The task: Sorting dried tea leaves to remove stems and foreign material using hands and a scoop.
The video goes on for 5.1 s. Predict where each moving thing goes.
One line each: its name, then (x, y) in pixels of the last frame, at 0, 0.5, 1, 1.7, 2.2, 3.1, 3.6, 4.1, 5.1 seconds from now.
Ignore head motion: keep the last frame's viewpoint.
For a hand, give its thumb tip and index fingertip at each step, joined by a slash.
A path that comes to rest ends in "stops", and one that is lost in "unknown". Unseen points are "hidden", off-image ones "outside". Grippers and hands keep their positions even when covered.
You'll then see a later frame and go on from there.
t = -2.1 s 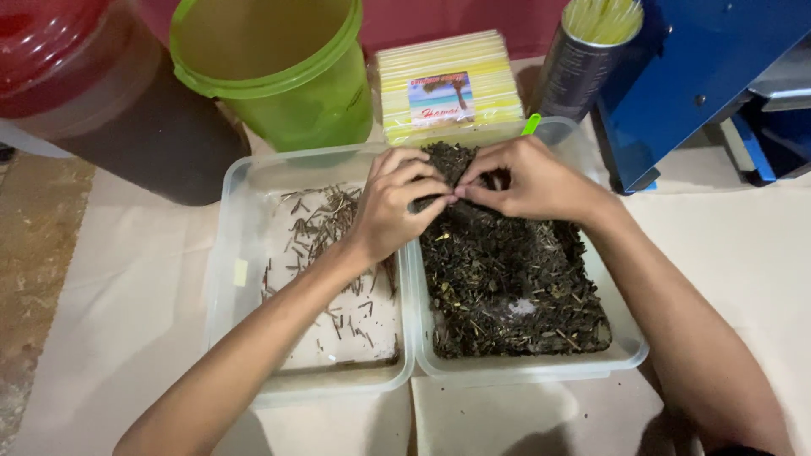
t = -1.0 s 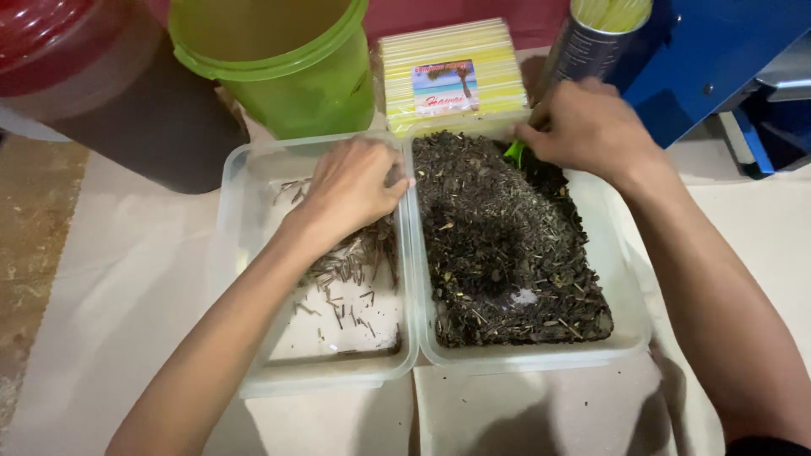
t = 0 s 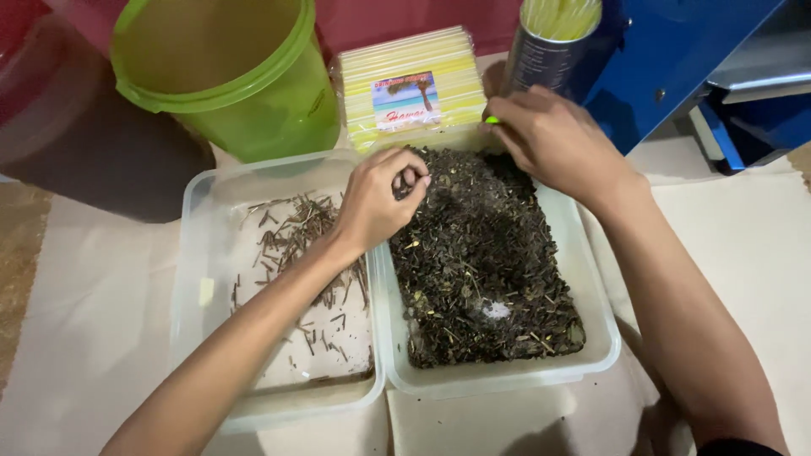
green plastic scoop: (494, 127) (509, 180) (484, 149) (496, 144) (496, 147) (501, 146) (498, 136) (476, 156) (482, 147)
left hand: (425, 181)/(427, 179) (416, 175)/(419, 173) (418, 175)/(426, 159) (420, 180)/(432, 175) (418, 182)/(429, 173) (418, 178)/(427, 163) (419, 182)/(425, 175) (414, 176)/(423, 166) (428, 189)/(440, 177)
right hand: (491, 132)/(498, 121) (490, 156)/(484, 149) (470, 142)/(465, 139) (482, 138)/(478, 127) (480, 140)/(478, 137) (486, 135)/(484, 133) (494, 136)/(492, 133) (467, 159)/(460, 154) (460, 148)/(452, 150)

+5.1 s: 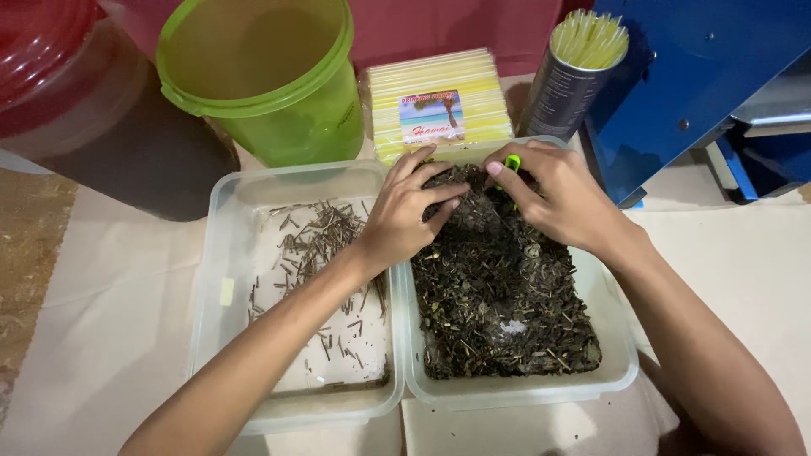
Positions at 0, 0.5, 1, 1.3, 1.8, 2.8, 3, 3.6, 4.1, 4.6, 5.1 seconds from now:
green plastic scoop: (512, 166) (481, 165) stops
left hand: (454, 202)/(466, 192) (443, 188)/(445, 188) (442, 181)/(442, 185) (447, 186)/(444, 191) (452, 190)/(455, 189) (447, 191)/(458, 184) (446, 192)/(451, 187) (449, 195)/(447, 191) (430, 199)/(448, 196) (464, 210)/(463, 197) (462, 200)/(463, 198)
right hand: (492, 165)/(482, 167) (493, 179)/(485, 112) (484, 182)/(471, 165) (481, 200)/(480, 195) (484, 194)/(476, 183) (481, 195)/(478, 190) (481, 198)/(477, 191) (480, 197)/(476, 191) (494, 204)/(471, 203) (487, 206)/(479, 194) (483, 209)/(469, 190)

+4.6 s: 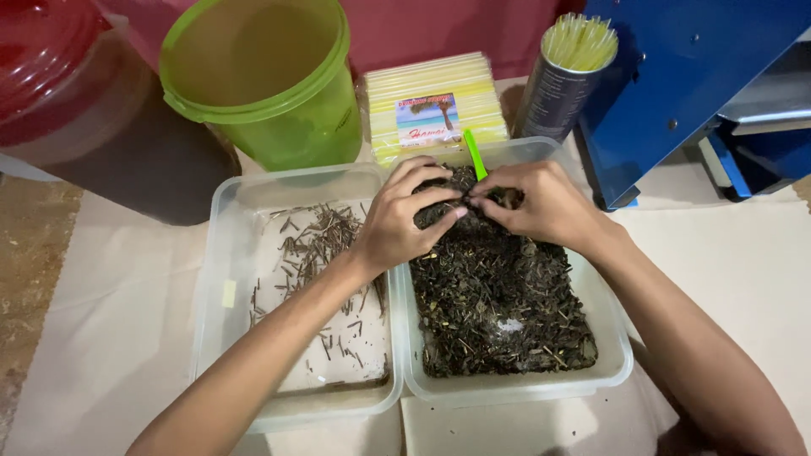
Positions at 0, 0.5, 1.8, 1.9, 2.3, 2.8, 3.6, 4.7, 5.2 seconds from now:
green plastic scoop: (478, 163) (478, 163) (503, 170) (517, 170) (517, 174) (524, 224) (498, 273) (523, 198) (535, 166)
left hand: (459, 211)/(459, 199) (458, 201)/(458, 199) (455, 206)/(456, 203) (455, 209)/(454, 206) (452, 203)/(450, 205) (449, 194)/(449, 197) (447, 193)/(447, 192) (439, 187)/(443, 183) (444, 191)/(445, 190)
right hand: (482, 207)/(474, 195) (478, 210)/(464, 192) (505, 179)/(500, 167) (518, 171)/(517, 162) (530, 178)/(514, 178) (508, 225)/(493, 173) (511, 267)/(451, 214) (512, 186)/(501, 148) (545, 160)/(524, 115)

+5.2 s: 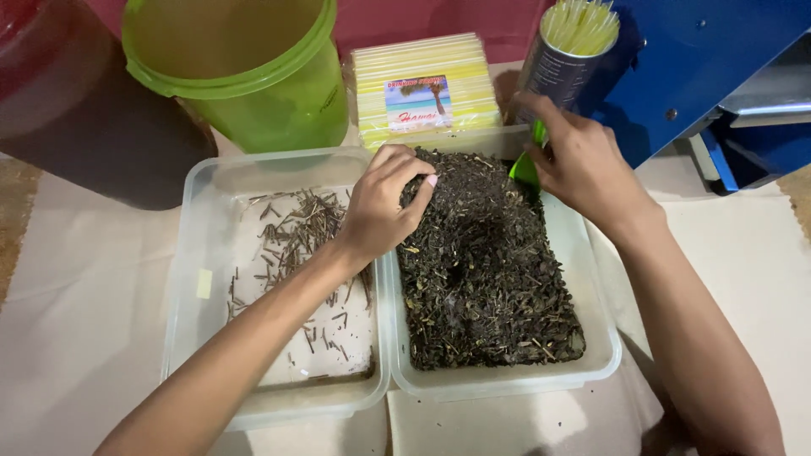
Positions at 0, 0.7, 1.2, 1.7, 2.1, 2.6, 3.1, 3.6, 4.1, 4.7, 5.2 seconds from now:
green plastic scoop: (531, 156) (512, 154) stops
left hand: (435, 179)/(435, 179) (433, 182)/(436, 181) (440, 191)/(439, 189) (446, 199)/(446, 201) (442, 189)/(441, 187) (348, 236)/(346, 223) (357, 222)/(360, 216) (360, 198)/(362, 181) (429, 190)/(438, 179) (428, 186)/(444, 174) (434, 194)/(440, 188)
right hand: (539, 149)/(519, 101) (493, 178)/(484, 167) (491, 171)/(488, 163) (462, 197)/(452, 189) (458, 196)/(450, 189) (360, 233)/(349, 229) (392, 206)/(389, 193) (531, 205)/(514, 184) (516, 216)/(519, 205) (467, 201)/(467, 193) (458, 185)/(451, 173)

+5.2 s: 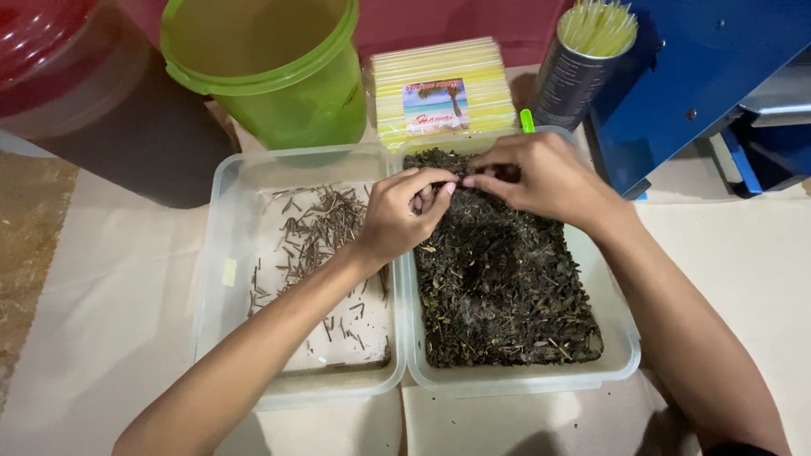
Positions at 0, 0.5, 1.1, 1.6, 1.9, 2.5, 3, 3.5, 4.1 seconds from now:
left hand: (451, 190)/(458, 183) (451, 190)/(459, 189) (457, 191)/(459, 191) (452, 190)/(461, 187) (444, 176)/(452, 171) (439, 174)/(445, 167) (441, 174)/(445, 171) (456, 196)/(455, 194) (454, 186)/(464, 178)
right hand: (475, 181)/(469, 169) (525, 215)/(529, 214) (470, 199)/(468, 194) (473, 193)/(468, 185) (493, 165)/(483, 158) (481, 181)/(475, 170) (482, 185)/(479, 174) (476, 182)/(466, 178) (469, 195)/(464, 188)

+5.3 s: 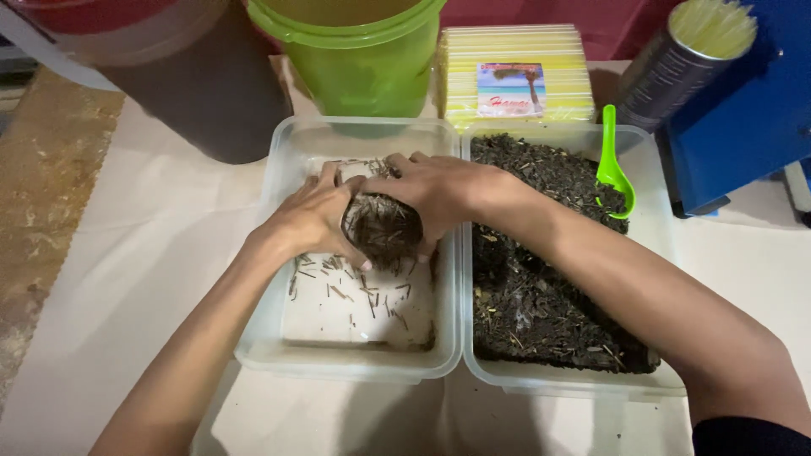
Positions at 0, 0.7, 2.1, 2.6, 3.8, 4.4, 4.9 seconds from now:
bunch of brown tea stems: (381, 225) (380, 204) (388, 178) (391, 181) (385, 206) (394, 203) (423, 245)
left hand: (367, 276)/(365, 183) (385, 223)/(380, 207) (379, 179)/(378, 159) (379, 197)/(383, 166) (378, 219)/(380, 207) (384, 198)/(384, 181) (520, 191)/(503, 174)
right hand: (433, 266)/(356, 190) (402, 235)/(392, 218) (397, 173)/(383, 158) (397, 183)/(378, 162) (421, 210)/(396, 211) (418, 196)/(389, 188) (548, 149)/(595, 160)

